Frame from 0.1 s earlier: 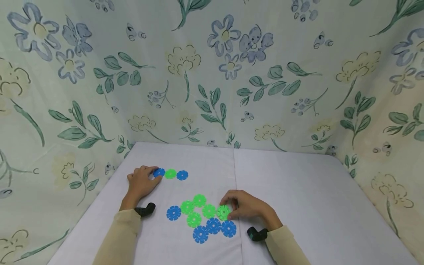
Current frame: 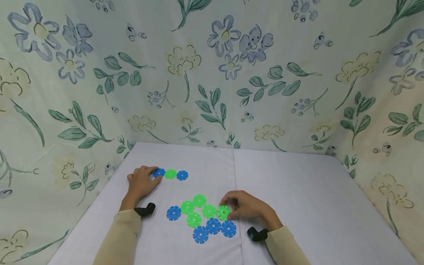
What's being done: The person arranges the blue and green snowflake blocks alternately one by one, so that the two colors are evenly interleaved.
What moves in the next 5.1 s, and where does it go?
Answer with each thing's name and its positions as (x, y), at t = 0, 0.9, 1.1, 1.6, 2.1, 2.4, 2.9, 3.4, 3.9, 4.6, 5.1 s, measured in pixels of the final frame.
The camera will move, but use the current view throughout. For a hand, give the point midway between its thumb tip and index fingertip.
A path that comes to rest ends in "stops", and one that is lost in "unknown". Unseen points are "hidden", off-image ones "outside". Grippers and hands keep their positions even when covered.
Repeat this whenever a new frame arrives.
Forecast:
green snowflake block: (223, 213) (224, 214) (224, 214) (224, 213) (224, 207) (225, 202) (220, 191) (210, 178) (202, 171) (196, 169) (195, 171)
right hand: (227, 214) (228, 215) (228, 216) (227, 215) (228, 209) (229, 205) (224, 194) (214, 180) (206, 174) (200, 170) (199, 173)

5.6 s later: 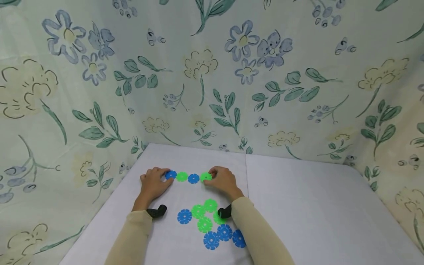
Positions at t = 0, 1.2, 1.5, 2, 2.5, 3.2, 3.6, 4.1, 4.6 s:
right hand: (209, 179) (210, 178) (214, 176) (224, 169) (234, 166) (244, 185) (248, 200) (247, 216) (243, 234)

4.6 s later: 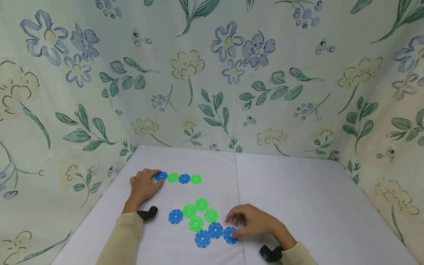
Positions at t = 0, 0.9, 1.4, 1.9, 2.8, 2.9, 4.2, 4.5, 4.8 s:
blue snowflake block: (231, 235) (231, 235) (231, 235) (231, 236) (232, 234) (232, 233) (225, 188) (221, 179) (217, 170)
right hand: (233, 230) (233, 237) (233, 237) (233, 238) (234, 237) (234, 235) (227, 190) (223, 180) (218, 171)

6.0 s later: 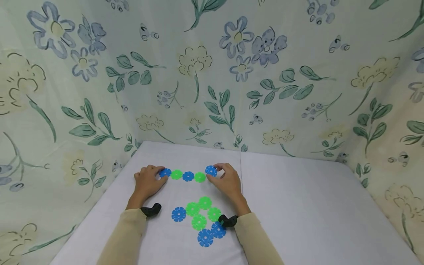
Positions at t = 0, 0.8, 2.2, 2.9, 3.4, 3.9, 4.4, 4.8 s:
right hand: (214, 172) (215, 179) (215, 180) (218, 172) (228, 168) (236, 175) (231, 187) (227, 195)

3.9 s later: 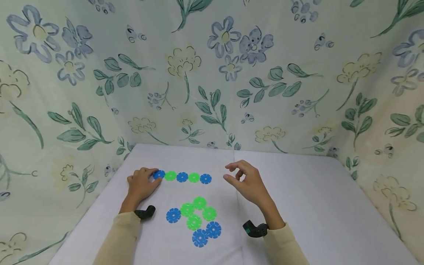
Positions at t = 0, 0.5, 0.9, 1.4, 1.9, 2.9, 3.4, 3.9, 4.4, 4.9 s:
right hand: (228, 174) (224, 186) (220, 194) (215, 204) (215, 208) (213, 214) stops

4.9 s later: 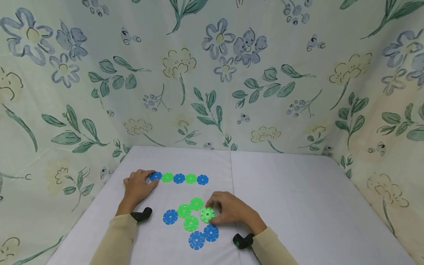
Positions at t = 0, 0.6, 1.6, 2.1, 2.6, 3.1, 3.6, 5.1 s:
green snowflake block: (207, 215) (211, 203) (210, 176) (214, 171) (215, 172) (215, 176) (215, 179) (215, 180)
right hand: (211, 217) (216, 207) (214, 179) (217, 173) (218, 174) (218, 177) (218, 180) (218, 182)

